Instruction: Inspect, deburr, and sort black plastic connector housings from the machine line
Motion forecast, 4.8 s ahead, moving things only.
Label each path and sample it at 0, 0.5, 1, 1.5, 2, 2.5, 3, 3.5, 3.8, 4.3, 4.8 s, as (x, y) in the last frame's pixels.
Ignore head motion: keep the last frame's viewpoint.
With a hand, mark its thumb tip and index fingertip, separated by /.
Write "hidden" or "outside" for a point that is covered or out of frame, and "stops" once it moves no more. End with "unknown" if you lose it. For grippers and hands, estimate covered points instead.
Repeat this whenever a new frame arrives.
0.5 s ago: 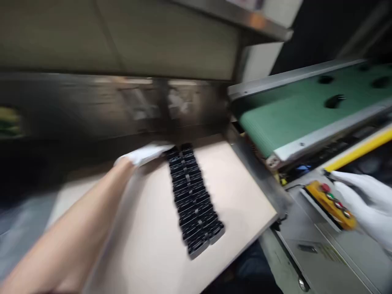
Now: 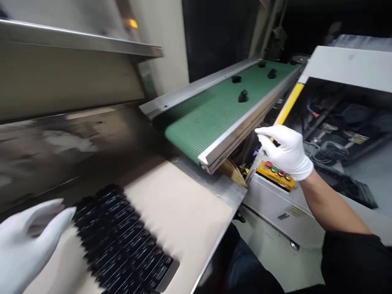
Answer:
black plastic connector housing: hidden (332, 122) (334, 121) (333, 120) (333, 119) (332, 118) (344, 105) outside outside outside outside
black plastic connector housing: hidden (363, 131) (361, 129) (361, 129) (362, 129) (362, 128) (371, 120) (281, 238) outside outside outside
right hand: (258, 140)/(250, 139) (367, 146)/(371, 144) (349, 132)/(349, 130) (348, 129)/(351, 130) (348, 129)/(350, 129) (348, 128)/(351, 129) (355, 119)/(354, 124) (276, 248)/(267, 243) outside outside (171, 281)/(161, 266)

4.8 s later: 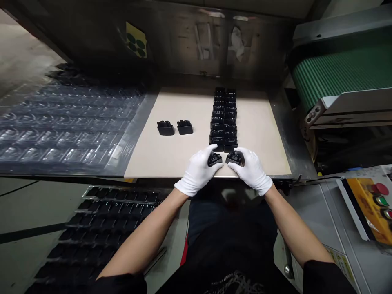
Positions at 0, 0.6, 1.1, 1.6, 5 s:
black plastic connector housing: (214, 159) (374, 291) hidden outside hidden
black plastic connector housing: (235, 158) (367, 284) hidden hidden hidden
left hand: (221, 163)/(218, 148) outside unknown
right hand: (230, 163)/(231, 152) (376, 267)/(361, 267) unknown

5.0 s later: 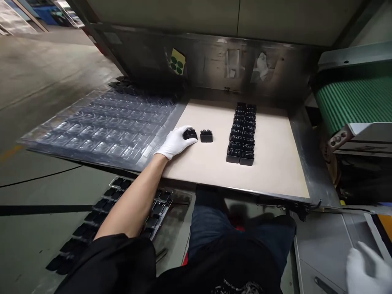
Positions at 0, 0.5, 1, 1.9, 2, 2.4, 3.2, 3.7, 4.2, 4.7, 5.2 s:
black plastic connector housing: (190, 134) (183, 134) (181, 175) (206, 209) (205, 208) (199, 210) (166, 224) (112, 89) hidden hidden hidden
black plastic connector housing: (206, 136) (206, 136) (206, 136) (206, 136) (206, 136) (206, 136) (206, 136) (206, 136) (206, 136) (201, 142) (224, 218)
black air blow gun with thin nozzle: hidden (303, 214) (288, 225) (255, 251) (254, 249) (257, 251) (253, 246) (247, 225) (248, 233) (250, 243) (280, 262)
left hand: (195, 140)/(192, 129) (188, 138)/(181, 130) (183, 177)/(184, 165) (204, 213)/(204, 205) (206, 213)/(201, 204) (198, 209)/(197, 207) (168, 223)/(167, 205) (116, 73)/(103, 83) unknown

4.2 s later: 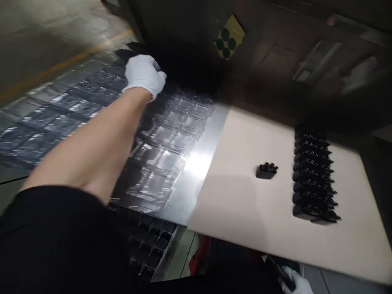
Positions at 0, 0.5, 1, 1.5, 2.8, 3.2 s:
black plastic connector housing: (266, 171) (268, 185) (280, 289) (266, 276) (262, 287) (257, 291)
black air blow gun with thin nozzle: (291, 292) outside outside outside outside outside

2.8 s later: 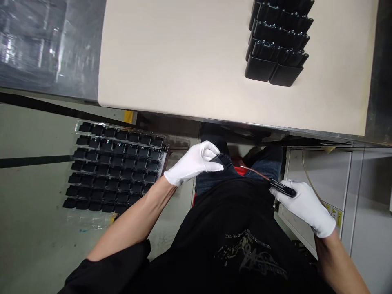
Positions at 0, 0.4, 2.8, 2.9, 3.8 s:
black plastic connector housing: (220, 161) (210, 159) hidden hidden hidden
black air blow gun with thin nozzle: (282, 188) (346, 172) (340, 160) (348, 185) hidden
left hand: (227, 169)/(218, 156) (217, 170)/(208, 155) (220, 144)/(224, 142) (222, 185)/(209, 186) (195, 145)/(189, 150)
right hand: (271, 189)/(281, 198) (318, 166)/(323, 161) (329, 154)/(331, 150) (336, 171)/(339, 167) outside/(387, 130)

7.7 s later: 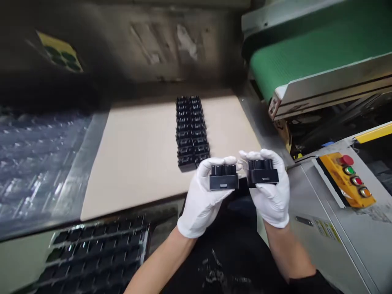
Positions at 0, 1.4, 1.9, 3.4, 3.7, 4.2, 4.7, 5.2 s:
black plastic connector housing: (263, 172) (253, 201) (254, 197) (252, 202) (251, 202) (251, 205) (248, 204) (246, 204)
black plastic connector housing: (224, 177) (233, 197) (234, 194) (227, 197) (227, 197) (227, 198) (220, 198) (220, 198)
left hand: (239, 184)/(223, 157) (242, 207)/(236, 186) (244, 205)/(238, 185) (238, 205)/(230, 175) (239, 204)/(230, 175) (237, 198)/(230, 174) (231, 203)/(220, 175) (230, 203)/(220, 176)
right hand: (256, 177)/(266, 152) (241, 203)/(246, 188) (244, 200)/(249, 185) (240, 198)/(250, 182) (241, 198)/(248, 182) (245, 201)/(249, 180) (239, 199)/(249, 181) (240, 199)/(246, 180)

